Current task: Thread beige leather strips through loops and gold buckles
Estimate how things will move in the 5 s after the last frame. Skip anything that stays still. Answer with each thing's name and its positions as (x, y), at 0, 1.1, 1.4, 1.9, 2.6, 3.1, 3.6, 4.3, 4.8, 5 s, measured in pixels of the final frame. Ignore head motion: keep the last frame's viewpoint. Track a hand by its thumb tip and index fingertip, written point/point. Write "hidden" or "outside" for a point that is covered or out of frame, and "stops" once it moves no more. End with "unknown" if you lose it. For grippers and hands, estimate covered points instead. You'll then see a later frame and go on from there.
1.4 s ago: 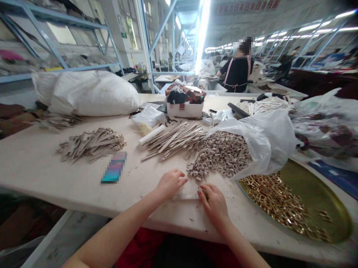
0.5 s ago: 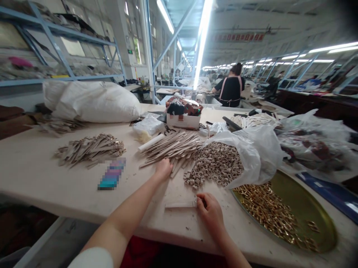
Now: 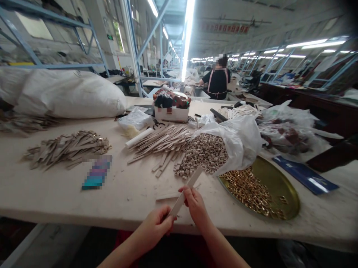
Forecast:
beige leather strip: (185, 194) (172, 196) (177, 205) (175, 227) (167, 223) (169, 226) (170, 226) (177, 210) (178, 198) (176, 196)
gold buckle: hidden hidden hidden (230, 178) (223, 178) hidden hidden hidden hidden (198, 203)
small beige leather loop: hidden hidden hidden hidden hidden (206, 173) (190, 194) (184, 206) hidden hidden
left hand: (174, 218)/(173, 226) (166, 196)/(165, 199) (165, 200)/(163, 201) (165, 203)/(166, 203) (182, 202)/(179, 209) (180, 205)/(183, 202) (183, 203)/(186, 207) (182, 209)/(183, 219) (180, 199)/(184, 195) (179, 197)/(181, 203)
right hand: (186, 188)/(181, 195) (227, 179)/(228, 178) (228, 179)/(229, 180) (231, 181)/(233, 182) (225, 176)/(224, 173) (205, 172)/(209, 172) (194, 191)/(195, 191) (184, 207)/(184, 203) (186, 196)/(185, 190) (197, 191)/(195, 186)

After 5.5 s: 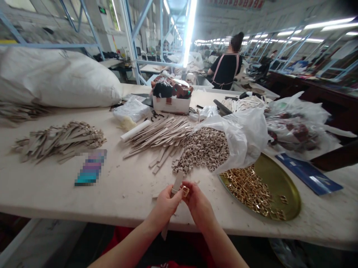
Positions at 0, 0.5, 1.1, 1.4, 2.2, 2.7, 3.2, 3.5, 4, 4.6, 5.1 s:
beige leather strip: (172, 199) (172, 193) (176, 202) (178, 207) (179, 203) (180, 206) (181, 209) (180, 209) (179, 209) (181, 206) (181, 198)
gold buckle: (185, 191) (183, 197) (190, 194) (185, 197) (185, 197) (185, 202) (177, 212) (176, 212) (175, 210) (177, 210) (176, 198)
left hand: (186, 191)/(184, 194) (183, 194)/(179, 199) (179, 205)/(180, 213) (182, 207)/(182, 216) (177, 207)/(177, 215) (178, 210)/(180, 217) (181, 214)/(178, 222) (181, 214)/(179, 221) (180, 217)/(178, 218) (182, 215)/(174, 223) (181, 201)/(177, 203)
right hand: (191, 186)/(185, 185) (182, 198)/(182, 200) (193, 193)/(190, 193) (189, 196)/(188, 191) (188, 195)/(189, 195) (187, 202)/(186, 199) (183, 210)/(182, 216) (183, 209)/(181, 215) (183, 209)/(183, 214) (179, 210)/(179, 211) (181, 203)/(181, 208)

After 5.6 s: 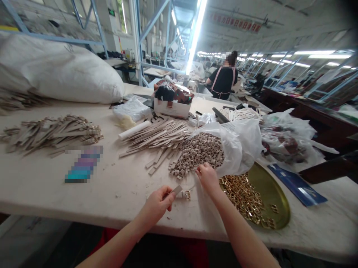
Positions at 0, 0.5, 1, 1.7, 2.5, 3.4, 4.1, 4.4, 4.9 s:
beige leather strip: (173, 193) (172, 200) (171, 206) (171, 214) (170, 228) (174, 225) (174, 185) (165, 187) (165, 187)
beige leather strip: hidden hidden hidden hidden hidden hidden hidden (167, 151) (162, 173)
gold buckle: (172, 202) (172, 206) (171, 210) (181, 210) (185, 222) (182, 220) (180, 185) (181, 186) (184, 189)
small beige leather loop: (196, 170) (178, 195) (169, 204) (176, 214) (172, 227) (177, 225) hidden hidden hidden
left hand: (176, 193)/(174, 198) (175, 201)/(174, 209) (170, 209)/(172, 201) (175, 215)/(172, 215) (172, 231)/(174, 229) (175, 230)/(175, 227) (177, 187)/(176, 186) (167, 160)/(165, 157) (156, 184)/(155, 187)
right hand: (196, 170)/(196, 173) (179, 195)/(178, 193) (182, 203)/(176, 209) (179, 212)/(179, 216) (176, 220)/(176, 223) (181, 215)/(176, 219) (183, 184)/(181, 187) (183, 184)/(181, 186) (191, 183)/(188, 180)

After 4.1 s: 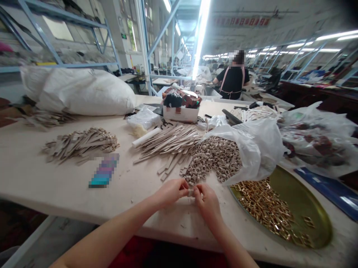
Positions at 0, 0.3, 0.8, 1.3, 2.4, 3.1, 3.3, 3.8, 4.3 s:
beige leather strip: (186, 193) (177, 195) stops
beige leather strip: hidden (178, 158) (173, 180) (174, 235) (175, 231) (184, 223) (184, 221) (188, 212) (187, 220)
beige leather strip: hidden hidden (167, 198) (170, 189) stops
small beige leather loop: hidden hidden hidden (209, 177) (200, 195) (195, 208) (194, 209) (192, 209) (196, 213)
left hand: (189, 194)/(188, 194) (178, 166)/(176, 164) (168, 191)/(167, 194) (190, 214)/(195, 213) (188, 212)/(193, 218) (186, 229)/(187, 237) (185, 231)/(184, 238) (190, 214)/(190, 225) (191, 226)/(195, 214)
right hand: (195, 192)/(193, 194) (195, 191)/(194, 194) (204, 190)/(201, 188) (210, 179)/(209, 181) (201, 191)/(200, 192) (197, 207)/(195, 204) (196, 209)/(194, 206) (194, 209)/(192, 207) (196, 211)/(195, 209)

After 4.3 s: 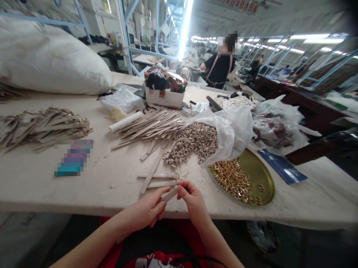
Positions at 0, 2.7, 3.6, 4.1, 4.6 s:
right hand: (175, 188)/(175, 186) (172, 202)/(171, 197) (174, 193)/(173, 194) (175, 195)/(173, 200) (171, 203)/(173, 206)

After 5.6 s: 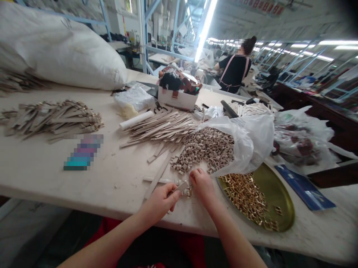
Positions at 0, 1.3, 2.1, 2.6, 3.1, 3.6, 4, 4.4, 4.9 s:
beige leather strip: (177, 190) (174, 196) (175, 204) (173, 210) (173, 207) (169, 213) (170, 219) (173, 227) (176, 228)
gold buckle: hidden hidden hidden (176, 212) (174, 210) (175, 211) (187, 211) (187, 223) (190, 227)
small beige leather loop: (190, 175) (179, 192) (181, 201) (174, 208) (171, 204) (173, 212) (174, 217) hidden hidden
left hand: (180, 192)/(177, 199) (176, 200)/(173, 206) (174, 207)/(170, 216) (173, 212)/(172, 219) (170, 207)/(172, 200) (172, 212)/(170, 211) (173, 225)/(173, 218) (174, 230)/(174, 228) (178, 232)/(177, 233)
right hand: (193, 176)/(191, 177) (182, 196)/(182, 187) (184, 203)/(183, 197) (176, 210)/(174, 205) (184, 201)/(176, 206) (177, 211)/(178, 215) (178, 211)/(182, 207) (179, 219)/(179, 222) (182, 222)/(181, 226)

